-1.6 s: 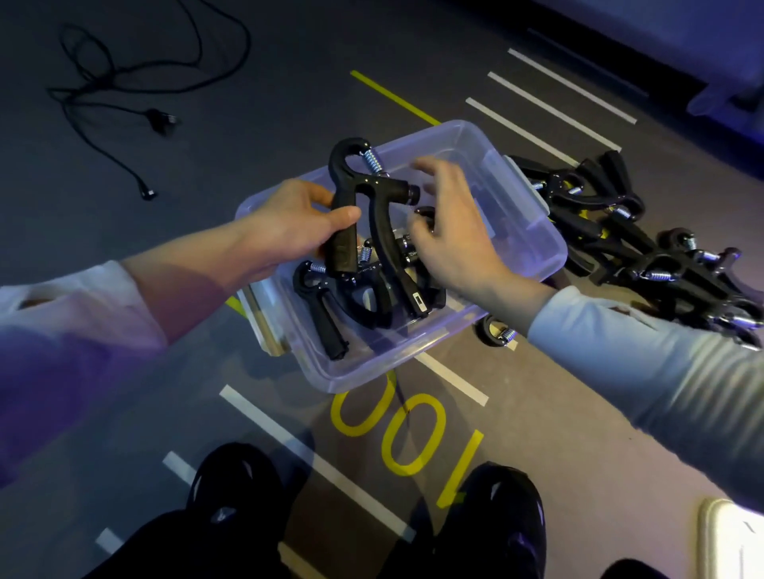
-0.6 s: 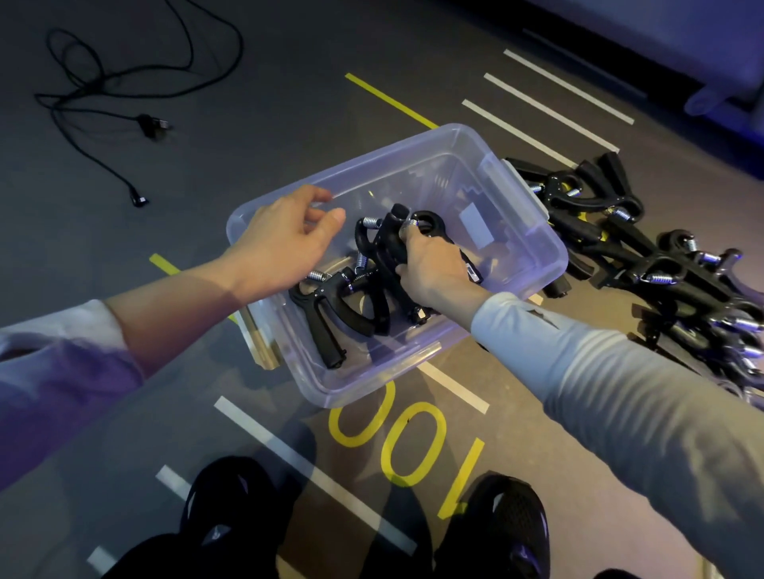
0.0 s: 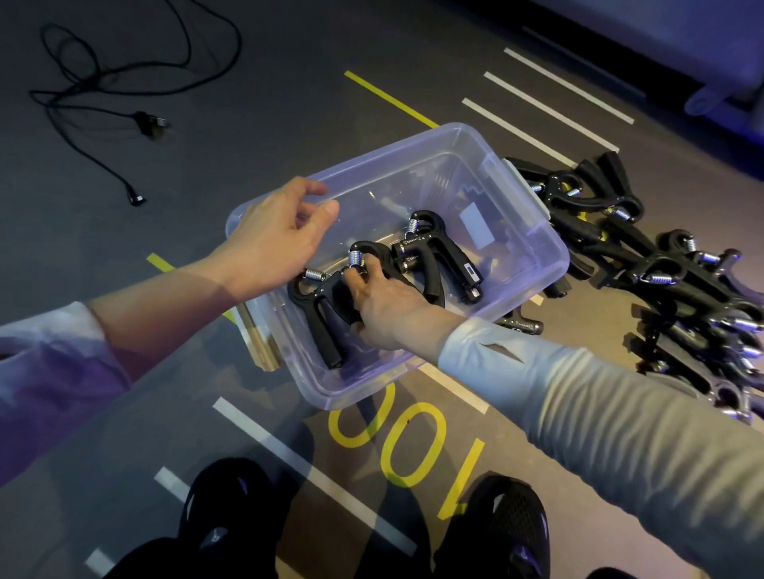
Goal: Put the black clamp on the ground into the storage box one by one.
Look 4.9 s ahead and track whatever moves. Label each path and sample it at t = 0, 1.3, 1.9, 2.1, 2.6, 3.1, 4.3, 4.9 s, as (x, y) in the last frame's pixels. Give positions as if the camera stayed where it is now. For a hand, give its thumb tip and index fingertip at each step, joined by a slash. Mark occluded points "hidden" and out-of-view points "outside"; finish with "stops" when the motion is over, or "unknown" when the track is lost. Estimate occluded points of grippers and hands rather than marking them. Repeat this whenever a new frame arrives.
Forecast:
black hand grip clamp: (375, 265) hidden (389, 273) stops
black hand grip clamp: (690, 364) (690, 364) (690, 364) (690, 364) (688, 361) (533, 124) (324, 297) (330, 302)
left hand: (334, 197)/(330, 185) (522, 281)/(502, 190) (555, 326)/(570, 251) (532, 310)/(582, 263) (555, 277)/(589, 235) (389, 154)/(382, 82) (313, 204)/(303, 154) (335, 218)/(320, 162)
right hand: (349, 331)/(348, 277) (609, 187)/(654, 132) (631, 379)/(660, 357) (638, 392)/(648, 362) (666, 365)/(672, 358) (539, 196)/(511, 131) (326, 348)/(334, 316) (324, 271)/(324, 253)

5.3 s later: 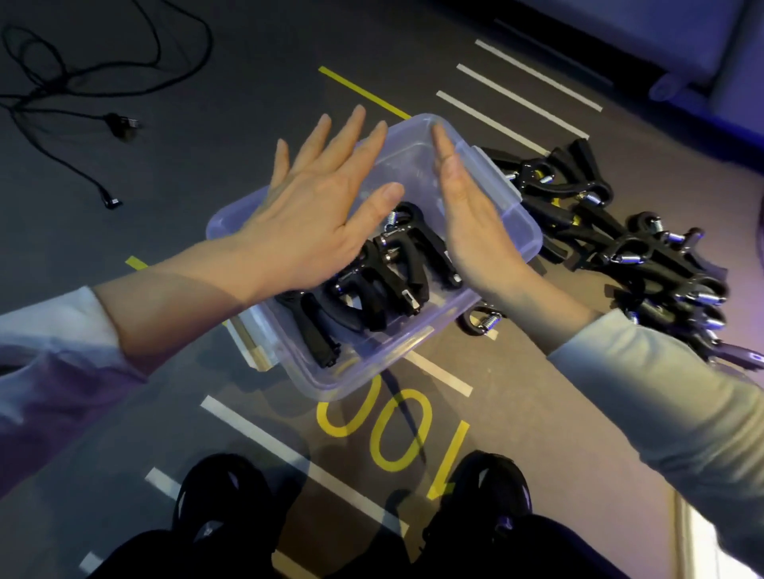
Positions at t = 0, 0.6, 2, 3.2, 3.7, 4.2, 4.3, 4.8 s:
black hand grip clamp: (663, 316) (663, 316) (656, 347) (592, 351) (583, 350) (560, 130) (506, 117) (423, 197)
left hand: (398, 184)/(381, 115) (582, 299)/(575, 217) (579, 317)/(583, 250) (571, 314)/(570, 243) (551, 310)/(549, 241) (487, 241)/(452, 130) (462, 239)/(417, 127) (383, 246)/(339, 158)
right hand: (442, 153)/(439, 126) (629, 283)/(663, 254) (605, 337)/(608, 339) (583, 377)/(581, 359) (574, 381)/(573, 349) (539, 209)/(542, 155) (478, 200)/(471, 153) (385, 201)/(376, 223)

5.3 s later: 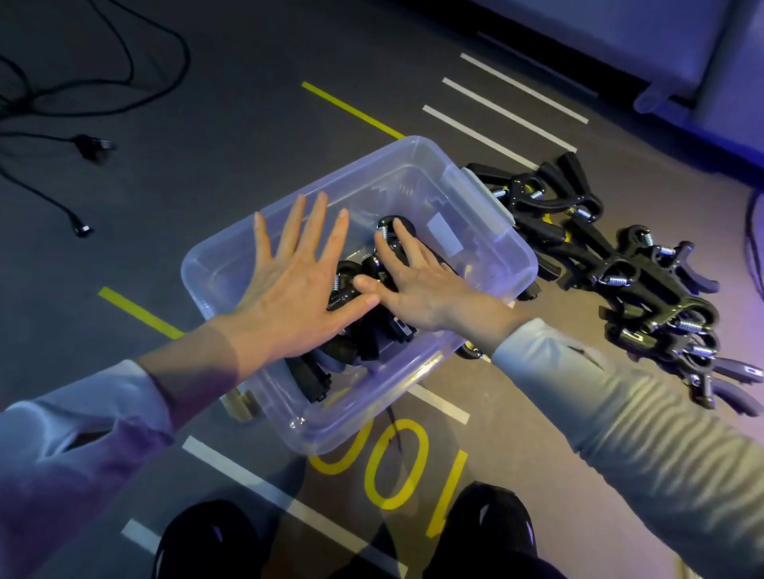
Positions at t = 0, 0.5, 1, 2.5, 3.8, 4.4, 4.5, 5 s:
black hand grip clamp: (674, 304) (674, 304) (674, 304) (650, 194) (332, 301) (357, 287) (357, 287) (352, 280)
left hand: (378, 289)/(343, 199) (518, 320)/(494, 230) (548, 330)/(543, 272) (510, 307)/(492, 241) (315, 296)/(292, 231) (323, 296)/(299, 235) (324, 296)/(298, 235) (335, 297)/(309, 233)
right hand: (355, 279)/(374, 232) (530, 261)/(532, 236) (625, 317)/(651, 307) (700, 222)/(698, 203) (303, 312)/(307, 267) (311, 351)/(332, 322) (323, 350)/(347, 324) (322, 343)/(344, 309)

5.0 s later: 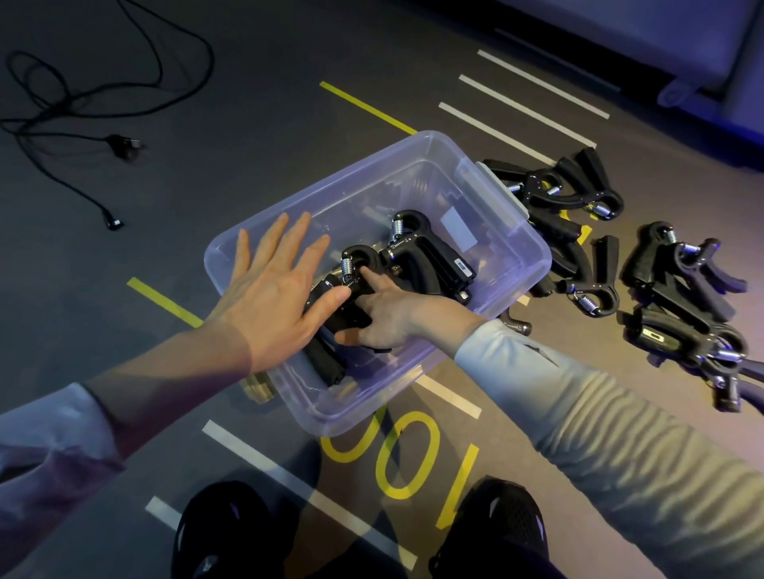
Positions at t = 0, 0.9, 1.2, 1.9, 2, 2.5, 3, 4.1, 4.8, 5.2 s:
black hand grip clamp: (591, 284) (591, 284) (591, 284) (591, 288) (592, 291) (645, 277) (535, 163) (289, 306) (294, 325) (263, 287)
left hand: (348, 285)/(325, 224) (597, 283)/(566, 174) (594, 317)/(565, 225) (588, 318)/(565, 232) (587, 317)/(564, 232) (589, 316)/(566, 221) (432, 215)/(399, 121) (270, 238)/(248, 173) (283, 248)/(263, 182) (251, 214)/(235, 157)
right hand: (336, 332)/(358, 300) (581, 224)/(612, 182) (622, 292)/(659, 271) (578, 312)/(574, 306) (578, 317)/(570, 314) (689, 266)/(647, 287) (589, 168)/(556, 128) (246, 322)/(247, 297) (260, 285)/(257, 302) (238, 286)/(235, 296)

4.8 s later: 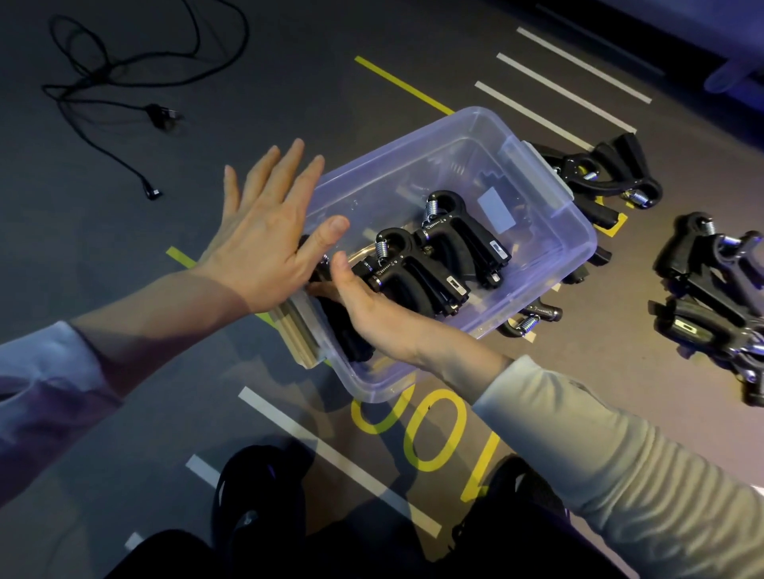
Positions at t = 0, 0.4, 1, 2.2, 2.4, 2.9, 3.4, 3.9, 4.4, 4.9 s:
black hand grip clamp: (332, 298) (307, 259) (336, 264) (350, 284) stops
black hand grip clamp: (716, 331) (716, 331) (716, 331) (716, 331) (716, 331) (716, 331) (716, 331) (694, 329) (719, 317) (650, 136)
left hand: (344, 216)/(319, 152) (319, 180)/(295, 125) (345, 216)/(328, 146) (397, 302)/(388, 253) (420, 294)/(413, 215) (546, 315)/(550, 244) (613, 308)/(592, 248) (615, 307)/(588, 251) (618, 308)/(612, 234) (423, 207)/(393, 131)
right hand: (316, 253)/(302, 273) (301, 251)/(287, 264) (297, 283)/(315, 248) (418, 254)/(433, 197) (443, 264)/(463, 186) (630, 276)/(675, 243) (711, 330)/(731, 318) (703, 341)/(705, 320) (713, 332)/(715, 313) (668, 166)/(631, 151)

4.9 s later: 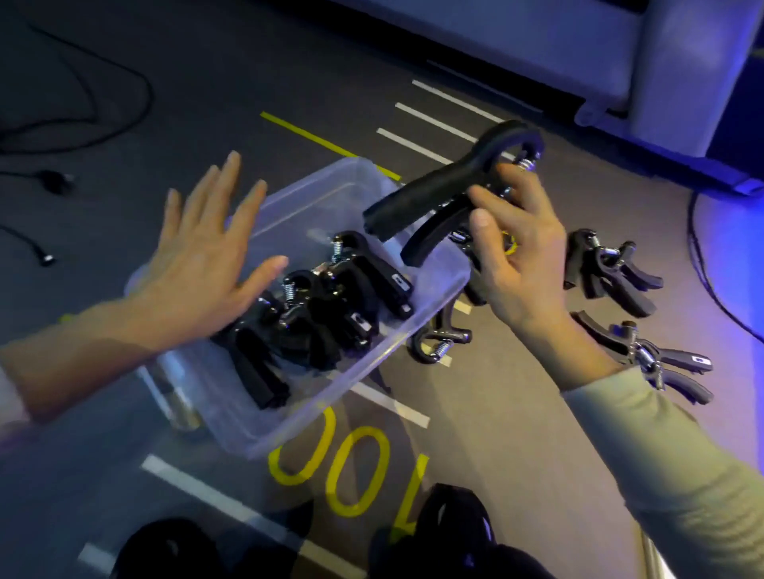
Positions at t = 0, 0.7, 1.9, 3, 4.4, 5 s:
black hand grip clamp: (472, 179) (387, 198) (340, 271) (371, 259) stops
black hand grip clamp: (615, 341) (615, 341) (615, 341) (615, 341) (595, 357) (582, 208)
left hand: (285, 256)/(255, 188) (226, 319)/(218, 288) (251, 331)/(243, 290) (358, 324)/(341, 264) (500, 339)/(473, 281) (397, 278)/(377, 226)
right hand: (479, 205)/(460, 192) (374, 230)/(376, 228) (345, 292)/(339, 281) (393, 244)/(415, 192) (564, 384)/(550, 365) (562, 243)/(539, 215)

